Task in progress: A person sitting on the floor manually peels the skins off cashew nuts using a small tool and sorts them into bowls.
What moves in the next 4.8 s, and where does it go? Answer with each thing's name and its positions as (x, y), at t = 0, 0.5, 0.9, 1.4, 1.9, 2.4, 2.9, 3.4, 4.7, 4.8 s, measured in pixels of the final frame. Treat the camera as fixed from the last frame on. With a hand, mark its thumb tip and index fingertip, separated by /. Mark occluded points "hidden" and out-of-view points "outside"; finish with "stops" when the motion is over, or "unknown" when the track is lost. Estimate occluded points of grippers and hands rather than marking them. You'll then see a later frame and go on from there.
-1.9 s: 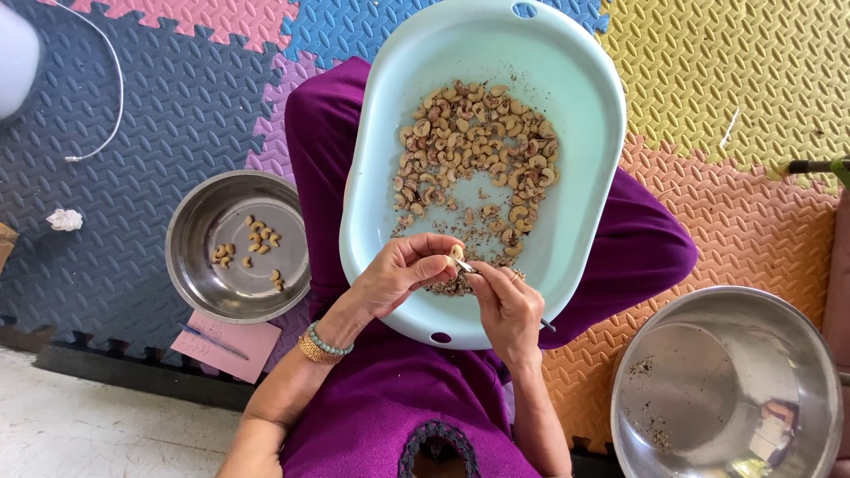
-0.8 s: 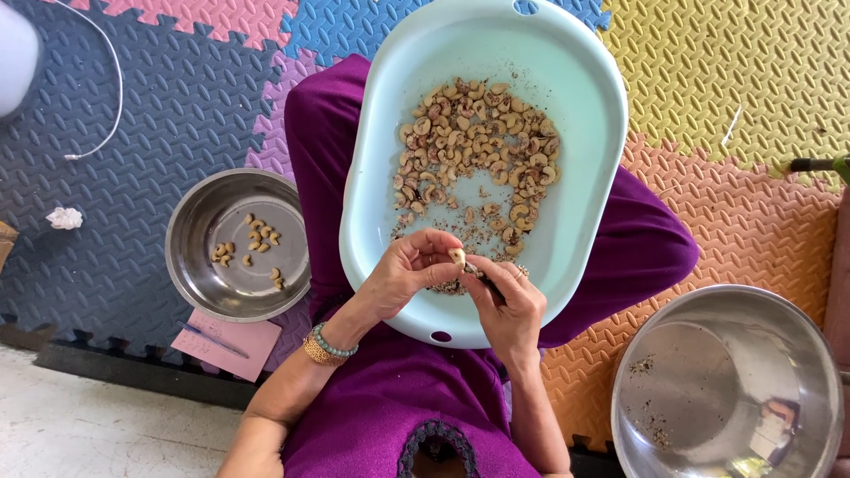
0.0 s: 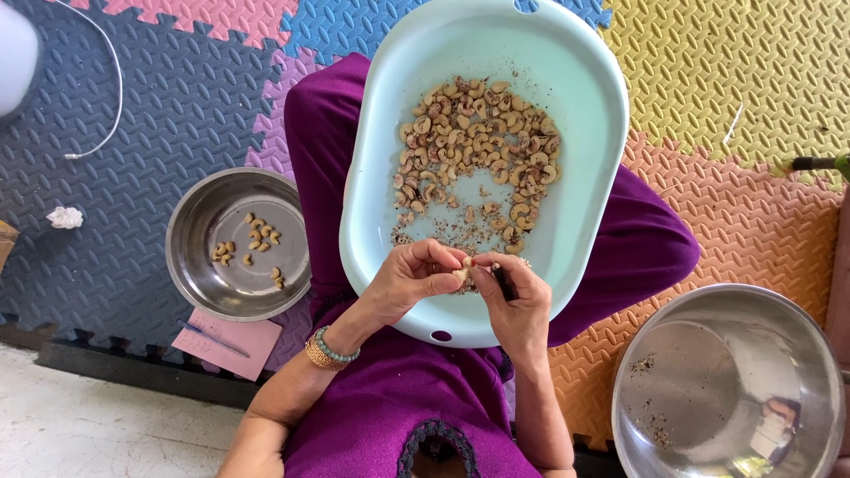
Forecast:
small metal peeling knife: (503, 283) (505, 299) (506, 299) (509, 298) (509, 303) (511, 301) (519, 297) (506, 298) (511, 302) (514, 304)
right hand: (472, 270)/(473, 261) (479, 283)/(471, 270) (477, 282)/(470, 271) (474, 279)/(472, 265) (475, 287)/(470, 277) (475, 284)/(471, 271) (481, 273)/(477, 260) (476, 283)/(471, 272) stops

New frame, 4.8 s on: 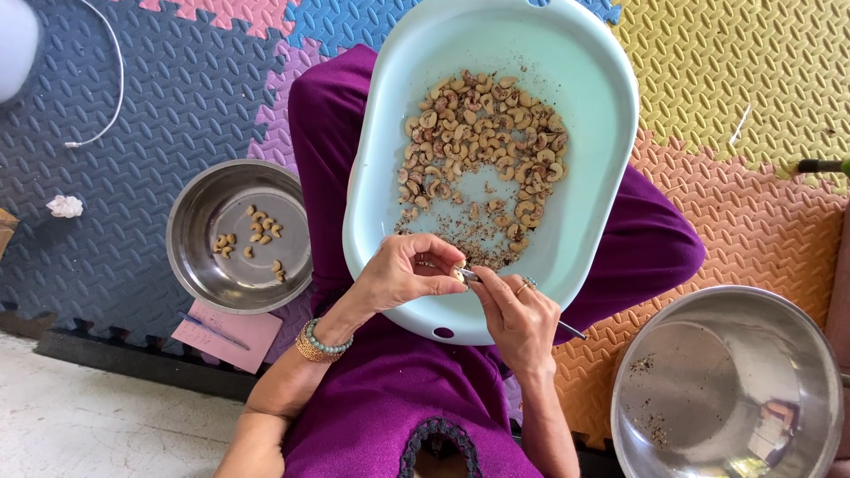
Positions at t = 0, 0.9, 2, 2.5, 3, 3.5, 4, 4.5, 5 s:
small metal peeling knife: (518, 301) (502, 291) (499, 297) (504, 303) (505, 303) (507, 302) (507, 303) (507, 302) (509, 296)
left hand: (460, 292)/(459, 260) (466, 290)/(463, 256) (464, 278)/(475, 251) (459, 278)/(472, 251) (459, 279)/(470, 253) (460, 282)/(467, 252) stops
right hand: (479, 281)/(478, 269) (481, 277)/(471, 269) (482, 283)/(463, 279) (481, 287)/(471, 280) (475, 287)/(468, 280) (475, 285)/(469, 274) (475, 285)/(468, 279) (473, 284)/(468, 275) (488, 281)/(482, 273)

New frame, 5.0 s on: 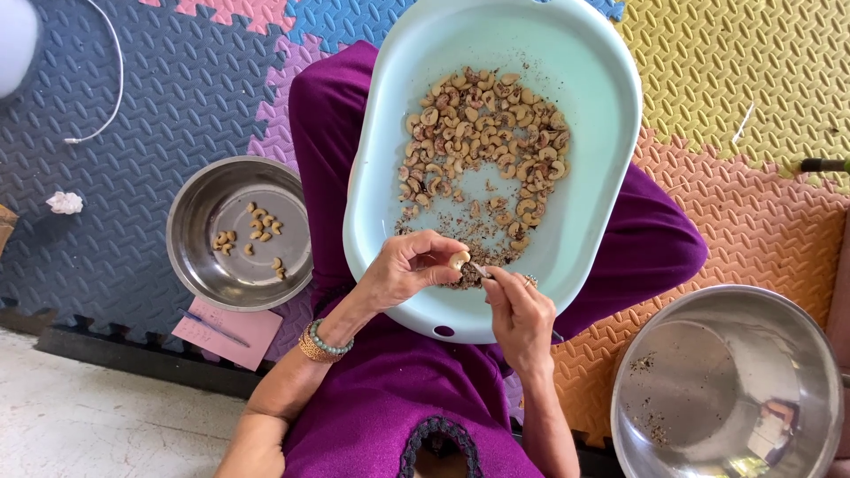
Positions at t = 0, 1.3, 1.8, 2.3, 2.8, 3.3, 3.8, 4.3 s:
small metal peeling knife: (510, 295) (545, 312) (529, 293) (510, 303) (510, 295) (511, 296) (523, 309) (525, 307)
cashew nut: (458, 259) (242, 220) stops
cashew nut: hidden hidden (483, 241) (472, 259) (473, 253) (477, 258) stops
left hand: (460, 280)/(464, 249) (516, 208)/(522, 212) (469, 259)/(489, 234) (463, 281)/(479, 247) (466, 264)/(476, 242) (471, 284)/(482, 245) (473, 276)/(488, 255) (469, 283)/(483, 256)
right hand: (490, 280)/(484, 272) (505, 277)/(510, 272) (514, 280)/(503, 272) (488, 288)/(479, 280) (495, 283)/(487, 273) (494, 282)/(486, 274) (492, 287)/(487, 279) (490, 288)/(486, 277)

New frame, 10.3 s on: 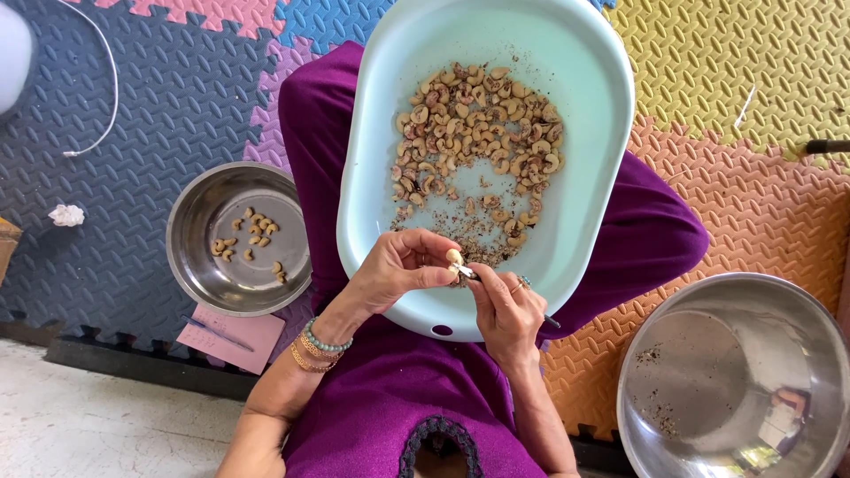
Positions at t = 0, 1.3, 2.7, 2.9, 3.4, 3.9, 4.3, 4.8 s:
cashew nut: (454, 259) (453, 268) (467, 278) (464, 277) (459, 270) (457, 270) (457, 271) (456, 277)
left hand: (452, 280)/(455, 248) (449, 291)/(454, 259) (461, 296)/(471, 269) (461, 295)/(471, 266) (454, 289)/(464, 259) (455, 288)/(463, 257) (454, 290)/(462, 261) (451, 294)/(462, 265)
right hand: (474, 277)/(472, 265) (476, 280)/(474, 271) (474, 281)/(480, 276) (474, 278)/(474, 275) (479, 289)/(469, 282) (477, 286)/(472, 277) (477, 286)/(474, 276) (499, 284)/(494, 265)

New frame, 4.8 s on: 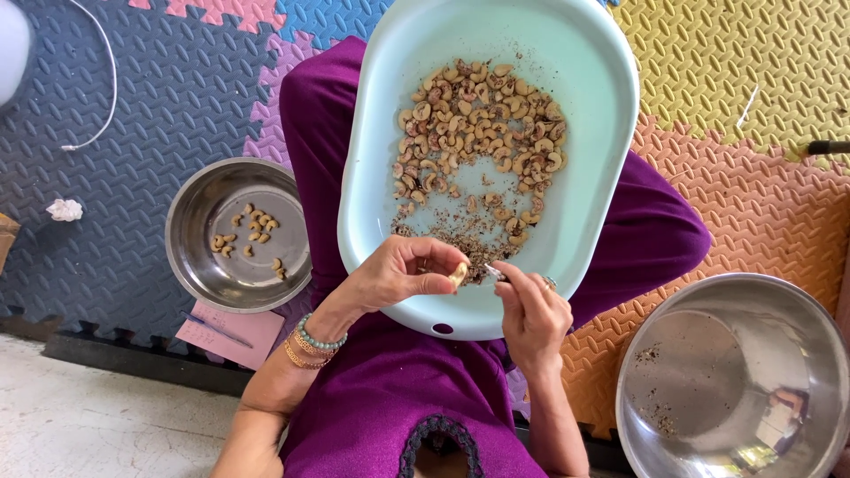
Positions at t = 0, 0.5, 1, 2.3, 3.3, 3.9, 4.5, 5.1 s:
small metal peeling knife: (521, 289) (512, 303) (520, 302) (511, 297) (514, 298) (524, 302) (499, 288) (503, 280)
left hand: (453, 290)/(464, 261) (452, 284)/(464, 255) (456, 289)/(462, 255) (449, 274)/(460, 252) (448, 283)/(455, 253) (447, 286)/(455, 260) (450, 261)/(457, 249) (460, 272)/(465, 248)
right hand: (501, 281)/(496, 262) (481, 287)/(472, 276) (480, 285)/(475, 275) (478, 282)/(474, 271) (479, 282)/(475, 271) (484, 276)/(482, 265) (469, 273)/(472, 267) (477, 271)/(473, 263)

